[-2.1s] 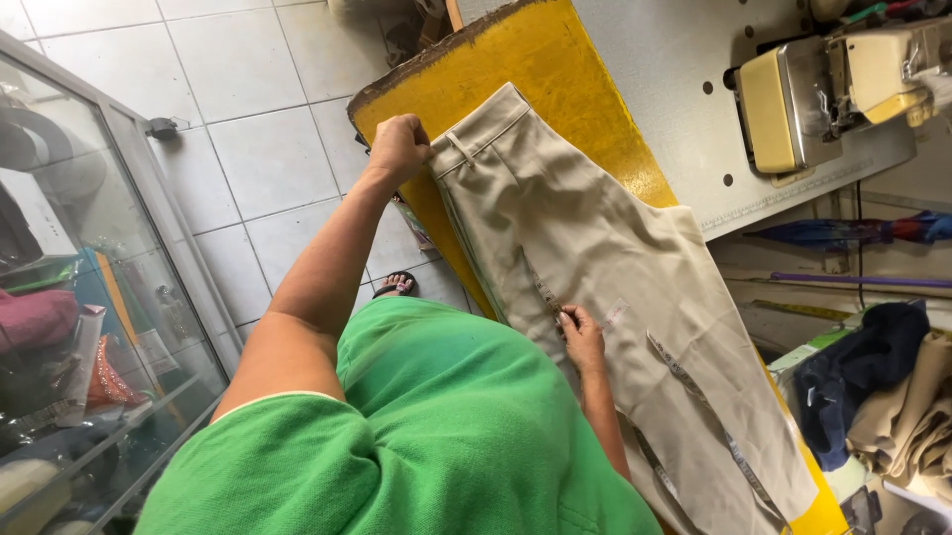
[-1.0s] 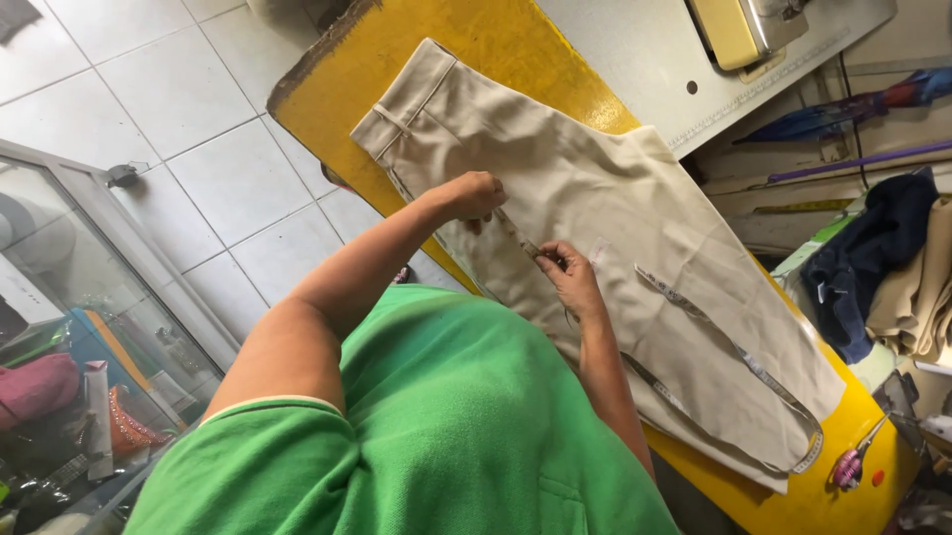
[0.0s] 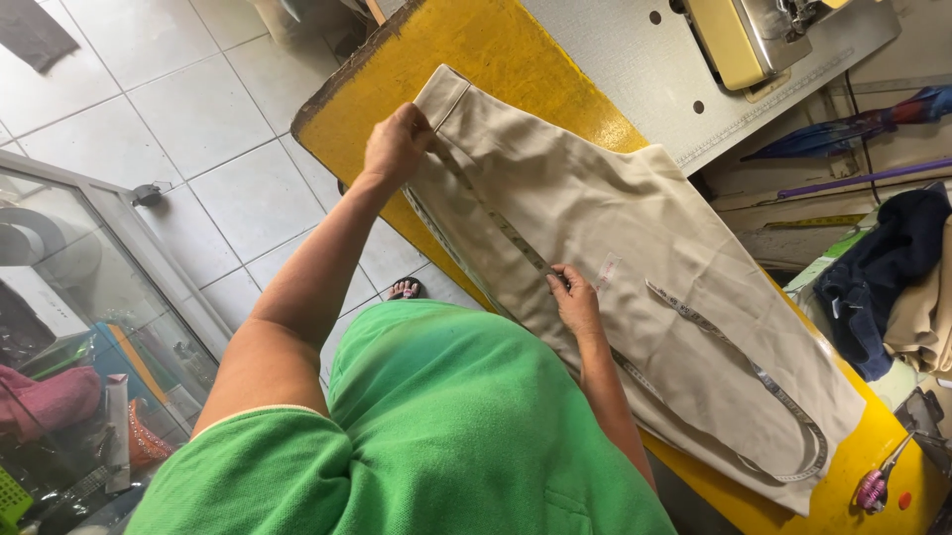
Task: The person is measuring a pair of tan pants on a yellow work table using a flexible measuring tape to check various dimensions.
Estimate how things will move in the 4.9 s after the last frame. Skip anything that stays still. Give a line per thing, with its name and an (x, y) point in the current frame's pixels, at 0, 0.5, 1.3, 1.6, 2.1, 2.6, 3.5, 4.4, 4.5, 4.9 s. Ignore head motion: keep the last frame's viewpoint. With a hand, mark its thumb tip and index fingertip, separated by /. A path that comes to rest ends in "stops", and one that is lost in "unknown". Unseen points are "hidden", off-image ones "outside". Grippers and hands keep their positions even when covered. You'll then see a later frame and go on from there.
flexible measuring tape: (622, 361) (617, 355) (622, 355) (623, 356) (625, 360) (626, 360) (626, 359) (622, 359) (622, 359) (657, 383)
left hand: (436, 136)/(430, 129) (403, 128)/(400, 122) (404, 131)/(397, 117) (403, 133)/(398, 127) (402, 136)/(401, 130) (400, 135)/(399, 129) (402, 136)/(400, 129) (396, 134)/(395, 131) (395, 133)/(397, 129) (393, 131)/(388, 123)
right hand: (548, 274)/(549, 270) (546, 272)/(547, 269) (544, 271)/(548, 267) (545, 272)/(548, 268) (546, 273)/(550, 270) (546, 273)/(549, 271) (545, 274)/(549, 271) (543, 275)/(547, 272) (544, 276)/(549, 272) (591, 307)/(594, 305)

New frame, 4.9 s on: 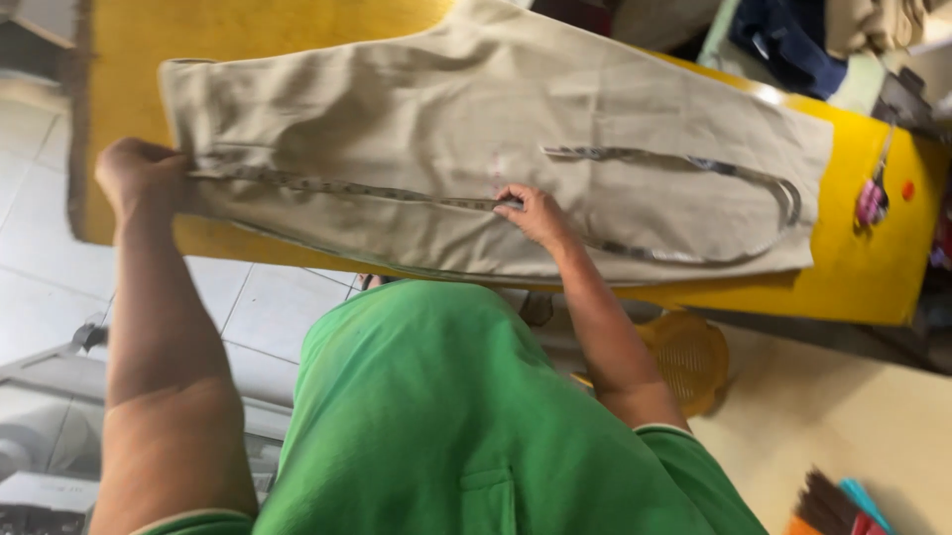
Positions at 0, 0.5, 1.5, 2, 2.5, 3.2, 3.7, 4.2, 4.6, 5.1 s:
flexible measuring tape: (598, 244) (692, 247) (607, 217) (597, 214) (584, 215) (585, 210) (583, 211) (555, 205) (599, 209) (586, 208)
right hand: (496, 210)/(500, 205) (604, 214)/(606, 218) (606, 214)/(611, 221) (594, 208)/(607, 217) (587, 212)/(600, 209) (587, 206)/(601, 209) (586, 204)/(590, 202) (552, 206)/(567, 202) (544, 203)/(548, 196) (487, 198)/(521, 205)

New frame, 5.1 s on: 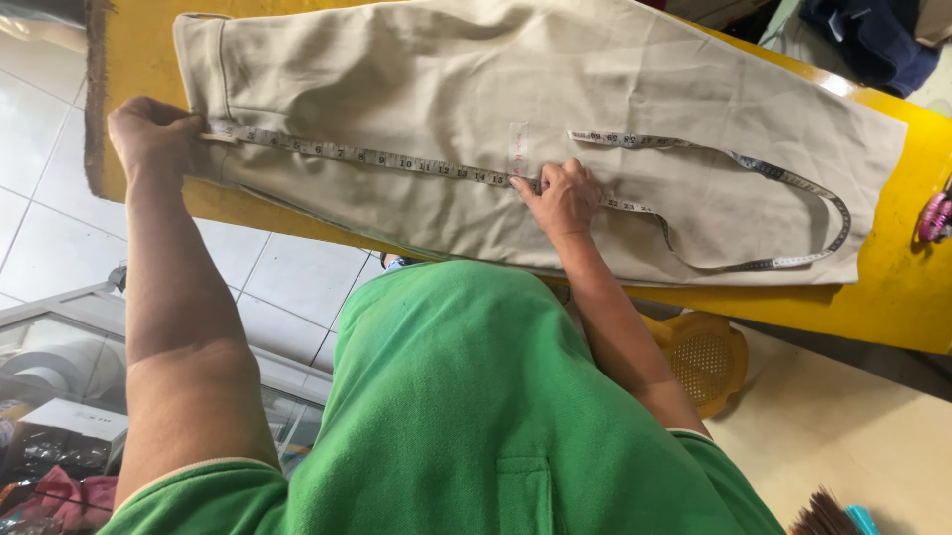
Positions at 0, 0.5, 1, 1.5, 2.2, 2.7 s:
flexible measuring tape: (616, 204) (585, 203) (586, 201) (606, 204) (625, 210) (646, 218)
left hand: (199, 123)/(188, 116) (200, 125)/(187, 123) (205, 125)/(194, 121) (291, 100)/(300, 86) (499, 185)/(488, 175) (509, 180)/(491, 182)
right hand: (511, 182)/(547, 193) (514, 186)/(492, 178) (508, 192)/(491, 181) (506, 190)/(492, 178) (574, 205)/(572, 189) (670, 224)/(669, 222)

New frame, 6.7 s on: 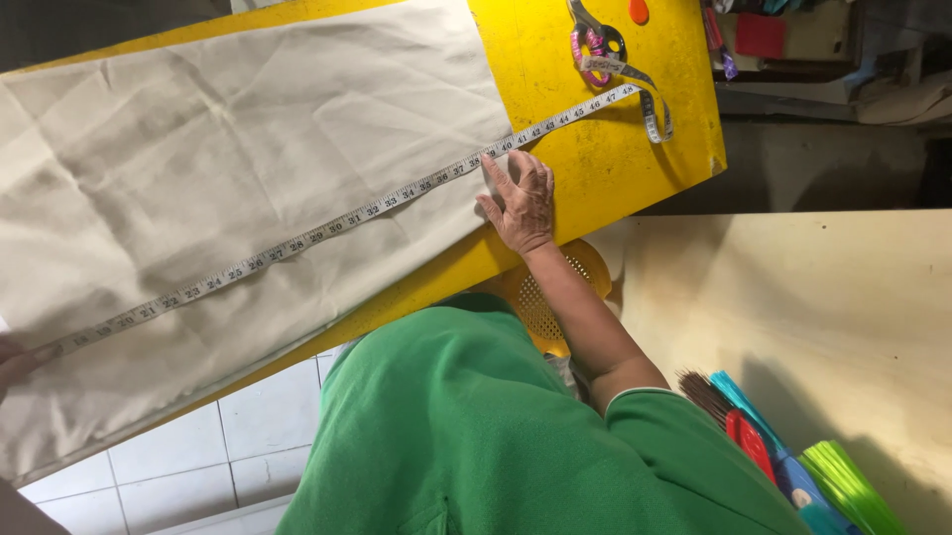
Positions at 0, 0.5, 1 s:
flexible measuring tape: (336, 226) (336, 233) (360, 215)

